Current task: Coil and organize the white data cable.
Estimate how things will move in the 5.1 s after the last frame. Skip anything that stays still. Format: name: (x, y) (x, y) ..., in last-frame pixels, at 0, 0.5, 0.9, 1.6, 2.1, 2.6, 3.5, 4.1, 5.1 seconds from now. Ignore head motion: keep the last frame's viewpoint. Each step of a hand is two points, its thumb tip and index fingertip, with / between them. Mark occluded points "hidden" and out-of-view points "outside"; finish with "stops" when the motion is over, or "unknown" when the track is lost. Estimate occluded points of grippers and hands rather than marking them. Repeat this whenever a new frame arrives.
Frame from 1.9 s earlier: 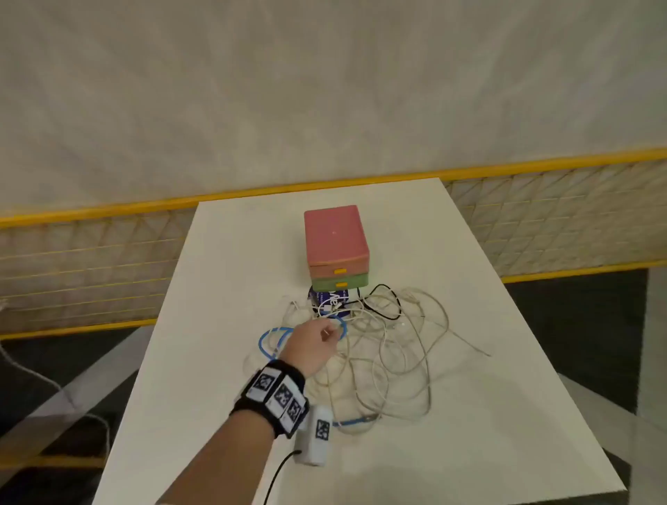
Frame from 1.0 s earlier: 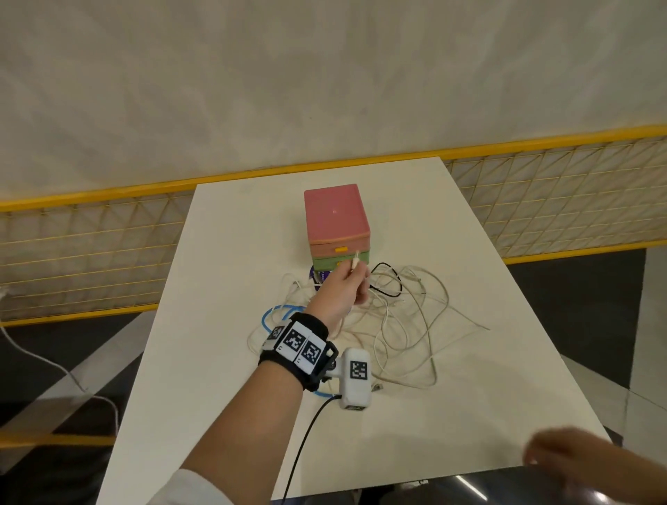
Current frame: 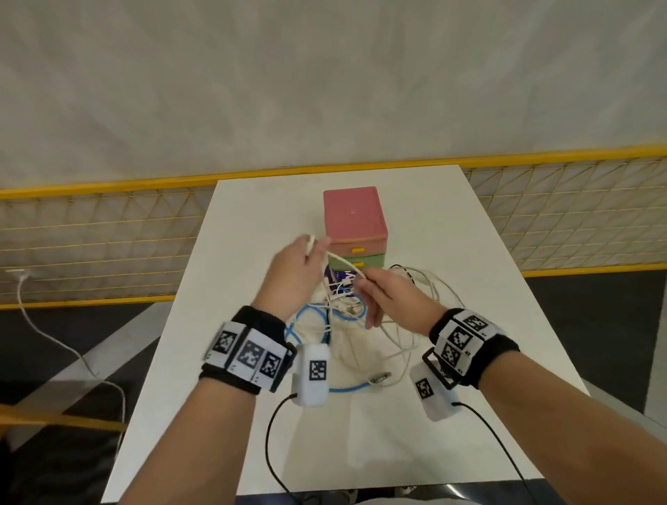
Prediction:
bunch of white data cables: (344, 264) (356, 236) (348, 262) (348, 247) (339, 261) (335, 294) (324, 298) (334, 243) (349, 253)
left hand: (329, 235)/(322, 249) (338, 257)/(345, 209) (327, 243)/(311, 267) (306, 223)/(298, 224) (327, 237)/(323, 241) (331, 253)/(319, 219) (310, 267)/(320, 272) (348, 226)/(354, 242) (290, 196)/(293, 187)
right hand: (360, 279)/(362, 295) (373, 283)/(369, 295) (371, 279)/(373, 296) (387, 286)/(393, 302) (396, 288)/(399, 304) (365, 254)/(338, 209) (352, 294)/(343, 283) (351, 254)/(346, 255) (387, 276)/(392, 293)

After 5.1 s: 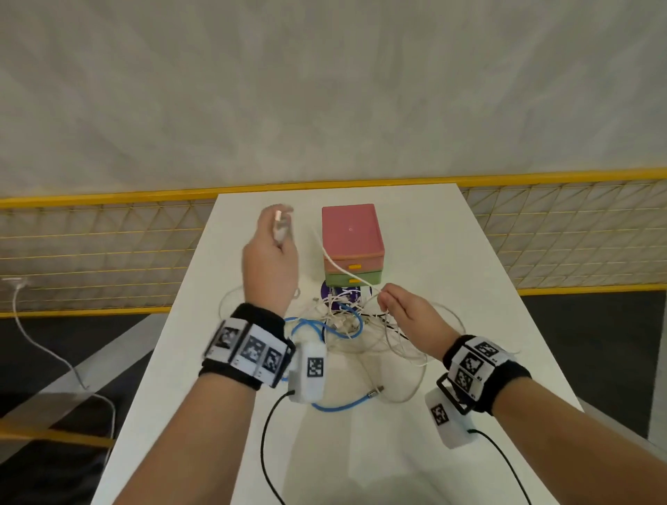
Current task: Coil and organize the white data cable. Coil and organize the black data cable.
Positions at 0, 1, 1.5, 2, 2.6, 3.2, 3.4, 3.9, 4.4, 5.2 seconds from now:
bunch of white data cables: (344, 271) (345, 257) (348, 272) (300, 304) (327, 313) (333, 258) (335, 252) (339, 283) (336, 259) (350, 280)
left hand: (286, 214)/(290, 205) (298, 245)/(310, 237) (331, 262)/(324, 264) (301, 259)/(275, 225) (315, 269)/(308, 278) (338, 244)/(343, 264) (339, 237)/(346, 264) (331, 219)/(336, 231) (288, 217)/(291, 210) (349, 279)/(360, 257)
right hand: (382, 294)/(387, 312) (377, 289)/(377, 305) (376, 294)/(373, 308) (359, 270)/(347, 229) (372, 308)/(368, 307) (352, 285)/(346, 280) (350, 287)/(346, 289) (392, 305)/(395, 322) (401, 294)/(401, 310) (365, 276)/(350, 275)

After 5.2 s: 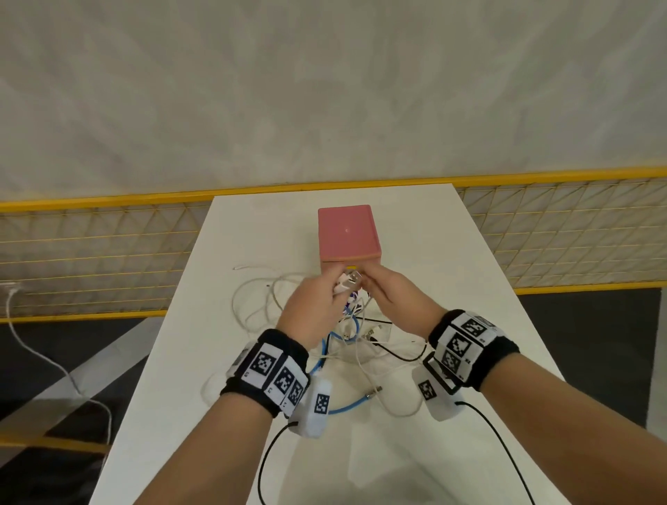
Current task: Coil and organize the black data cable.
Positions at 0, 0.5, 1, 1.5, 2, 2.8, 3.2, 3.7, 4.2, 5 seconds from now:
bunch of white data cables: (347, 282) (333, 255) (334, 256) (292, 259) (301, 277) (297, 285) (309, 279) (337, 291) (347, 279) (316, 265)
black data cable: (396, 354) (396, 354) (396, 354) (396, 354) (396, 354) (382, 345) (381, 349) (374, 320) stops
left hand: (345, 281)/(356, 258) (324, 258)/(331, 208) (327, 258)/(323, 264) (301, 260)/(285, 227) (312, 266)/(305, 282) (303, 275)/(304, 288) (318, 269)/(308, 290) (321, 266)/(320, 271) (326, 248)/(324, 263) (298, 209)/(303, 230)
right hand: (362, 277)/(347, 277) (367, 279)/(360, 290) (379, 293)/(378, 302) (363, 275)/(345, 263) (377, 324)/(363, 326) (384, 319)/(382, 321) (390, 306)/(378, 312) (388, 264)/(364, 268) (371, 261)/(354, 269) (337, 273)/(333, 289)

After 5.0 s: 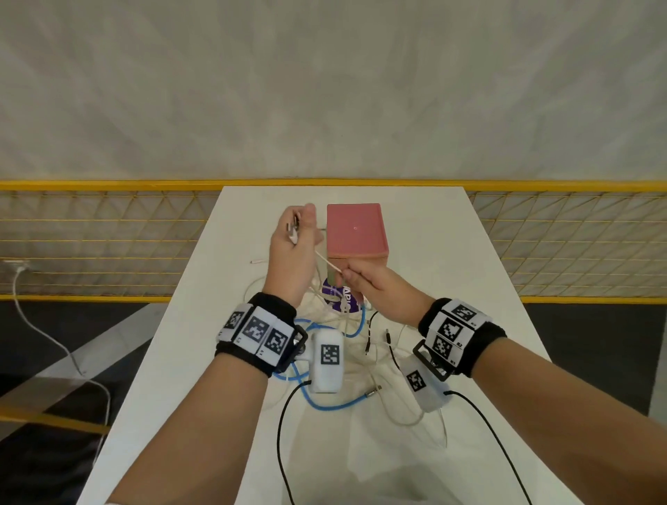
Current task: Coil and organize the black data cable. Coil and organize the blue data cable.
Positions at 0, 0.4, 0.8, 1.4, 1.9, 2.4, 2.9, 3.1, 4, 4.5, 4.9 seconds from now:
bunch of white data cables: (325, 260) (341, 272) (322, 233) (340, 254) (338, 265) (334, 258) (324, 241) (340, 284) (275, 283) (273, 286) (319, 279)
left hand: (311, 204)/(314, 225) (361, 268)/(357, 282) (282, 216)/(277, 177) (346, 247)/(349, 225) (351, 259)/(354, 243) (346, 250)/(343, 254) (307, 210)/(306, 192) (357, 282)/(352, 281) (289, 272)/(286, 279) (284, 273)/(281, 283) (339, 268)/(335, 279)
right hand: (345, 271)/(340, 286) (364, 252)/(362, 267) (369, 266)/(371, 282) (364, 269)/(359, 281) (362, 266)/(357, 280) (357, 266)/(355, 280) (382, 298)/(382, 316) (355, 286)/(356, 303) (326, 320)/(320, 321) (314, 327)/(318, 318) (328, 313)/(336, 303)

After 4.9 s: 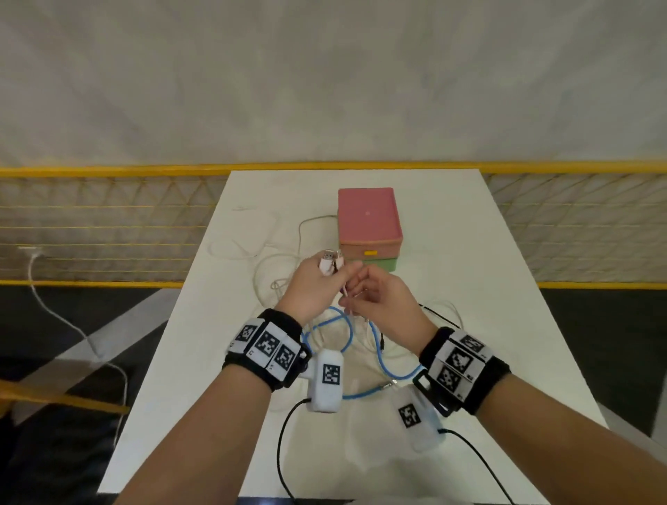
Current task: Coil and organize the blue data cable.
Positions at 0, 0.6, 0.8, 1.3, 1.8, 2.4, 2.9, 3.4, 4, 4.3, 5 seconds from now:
bunch of white data cables: (333, 268) (328, 271) (358, 258) (364, 256) (364, 250) (365, 262) (358, 268) (307, 257) (282, 270) (301, 282) (336, 250)
left hand: (354, 256)/(349, 267) (347, 219)/(347, 212) (387, 251)/(385, 246) (388, 248)/(389, 229) (377, 240)/(379, 232) (385, 257)/(382, 264) (375, 264)/(364, 272) (338, 252)/(314, 214) (334, 265)/(316, 285) (320, 270)/(305, 288) (356, 239)/(362, 240)
right hand: (343, 302)/(351, 292) (400, 272)/(397, 286) (390, 245)/(383, 257) (388, 263)/(378, 272) (389, 265)/(384, 279) (387, 266)/(379, 278) (380, 282)/(373, 287) (376, 236)/(356, 203) (361, 313)/(366, 309) (355, 294)/(349, 294) (369, 272)/(366, 276)

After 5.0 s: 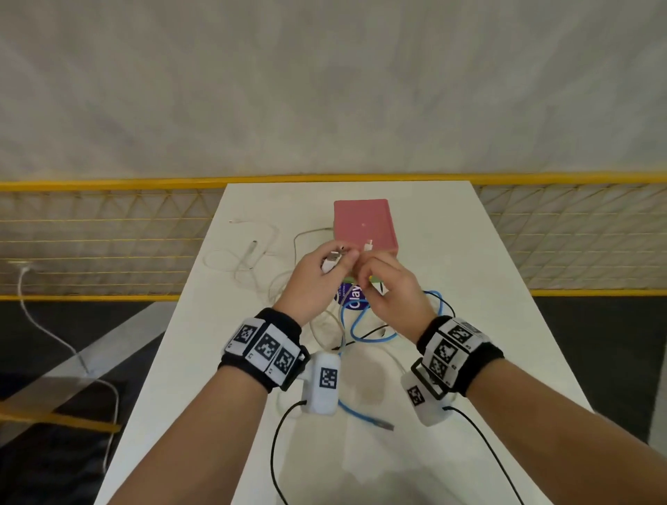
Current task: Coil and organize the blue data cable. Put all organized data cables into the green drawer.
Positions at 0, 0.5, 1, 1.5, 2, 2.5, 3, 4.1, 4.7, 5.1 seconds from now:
bunch of white data cables: (333, 260) (320, 255) (353, 276) (353, 265) (338, 246) (342, 248) (322, 242) (285, 294) (305, 292) (285, 284)
black data cable: (375, 331) (375, 331) (375, 331) (375, 331) (375, 331) (375, 331) (375, 331) (381, 352) (400, 355) (403, 310)
left hand: (353, 250)/(359, 251) (309, 206)/(314, 218) (383, 273)/(378, 280) (375, 257)/(371, 217) (330, 224)/(324, 191) (351, 221)/(348, 198) (332, 234)/(322, 247) (353, 275)/(337, 291) (404, 264)/(399, 269) (357, 227)/(349, 250)
right hand: (366, 282)/(364, 286) (368, 293)/(359, 281) (372, 274)/(368, 281) (384, 271)/(381, 288) (396, 260)/(388, 274) (401, 261)/(395, 274) (384, 285)/(382, 292) (418, 337)/(424, 340) (392, 284)/(385, 296) (411, 312)/(410, 324)

